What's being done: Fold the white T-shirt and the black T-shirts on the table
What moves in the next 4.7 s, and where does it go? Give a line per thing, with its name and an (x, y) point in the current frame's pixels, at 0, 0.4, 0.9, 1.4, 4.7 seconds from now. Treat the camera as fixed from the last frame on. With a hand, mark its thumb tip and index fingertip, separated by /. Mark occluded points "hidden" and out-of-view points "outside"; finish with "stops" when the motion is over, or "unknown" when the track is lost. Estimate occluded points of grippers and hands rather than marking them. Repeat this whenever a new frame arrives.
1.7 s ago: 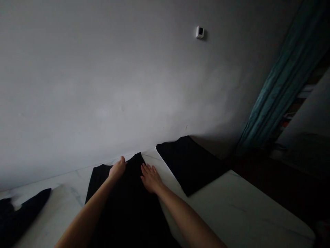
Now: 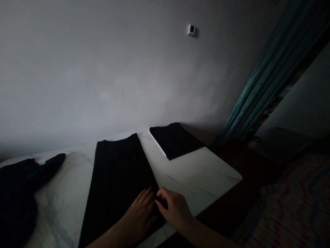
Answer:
black T-shirt: (122, 186) (120, 186) (125, 188) (129, 188) (121, 190)
left hand: (155, 218)/(160, 202) (139, 225)/(149, 219) (139, 157)/(133, 162) (136, 158)/(133, 160) outside
right hand: (159, 201)/(156, 198) (154, 224)/(151, 215) (149, 213)/(148, 207) (149, 198)/(147, 182) (153, 237)/(145, 229)

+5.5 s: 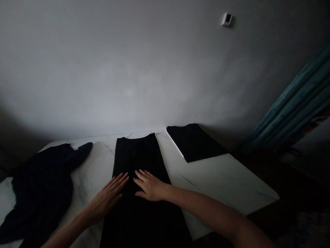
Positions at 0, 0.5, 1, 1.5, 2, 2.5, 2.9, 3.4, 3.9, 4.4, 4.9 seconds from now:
black T-shirt: (141, 185) (141, 185) (141, 185) (140, 173) (139, 163) (138, 158) (138, 157) (137, 156) (138, 156) (137, 153) (138, 151)
left hand: (122, 194)/(128, 179) (125, 207)/(134, 189) unknown
right hand: (135, 198)/(132, 180) outside (171, 230)/(157, 198) unknown

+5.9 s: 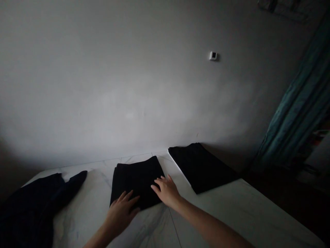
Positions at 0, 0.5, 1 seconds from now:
left hand: (137, 205)/(139, 195) (120, 163)/(120, 164) (120, 168)/(117, 168)
right hand: (153, 185)/(152, 181) (153, 156)/(156, 156) (154, 157)/(154, 157)

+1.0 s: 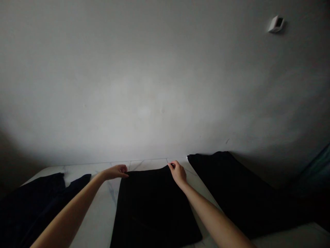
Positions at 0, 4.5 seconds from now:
black T-shirt: (153, 207) (288, 215)
left hand: (128, 176)/(125, 174) (182, 200)/(179, 191)
right hand: (169, 164)/(170, 164) (235, 190)/(227, 172)

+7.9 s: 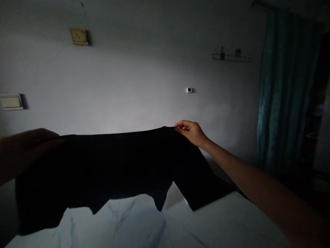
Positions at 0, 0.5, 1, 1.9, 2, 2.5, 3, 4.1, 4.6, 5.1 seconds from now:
navy-black T-shirt: (113, 169) (124, 214) (133, 214) (133, 206) (132, 207) (134, 210) (122, 216) (132, 212) (133, 207) (140, 216)
right hand: (173, 129)/(172, 129) (158, 164)/(158, 165) (139, 191)/(137, 192) (143, 187)/(139, 189) (136, 194)/(135, 191) (145, 189)/(143, 188) (132, 211)/(125, 207) (137, 202)/(135, 200) (147, 194)/(142, 191) (143, 201)/(139, 199)

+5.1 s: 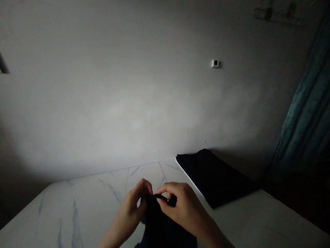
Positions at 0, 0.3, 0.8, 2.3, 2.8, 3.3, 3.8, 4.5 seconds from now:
navy-black T-shirt: (162, 231) (159, 228) (165, 229) (154, 241) outside outside outside (137, 247)
left hand: (146, 202)/(150, 197) (151, 194)/(150, 196) (162, 207)/(159, 188) (133, 213)/(122, 212) (146, 181)/(130, 195) (154, 214)/(140, 227) (146, 228)/(144, 231) (82, 200)/(86, 194)
right hand: (160, 200)/(154, 197) (161, 199)/(155, 196) (158, 186)/(160, 182) (173, 178)/(175, 180) (157, 199)/(161, 198) (154, 219)/(149, 220) (159, 227)/(155, 230) (186, 178)/(186, 177)

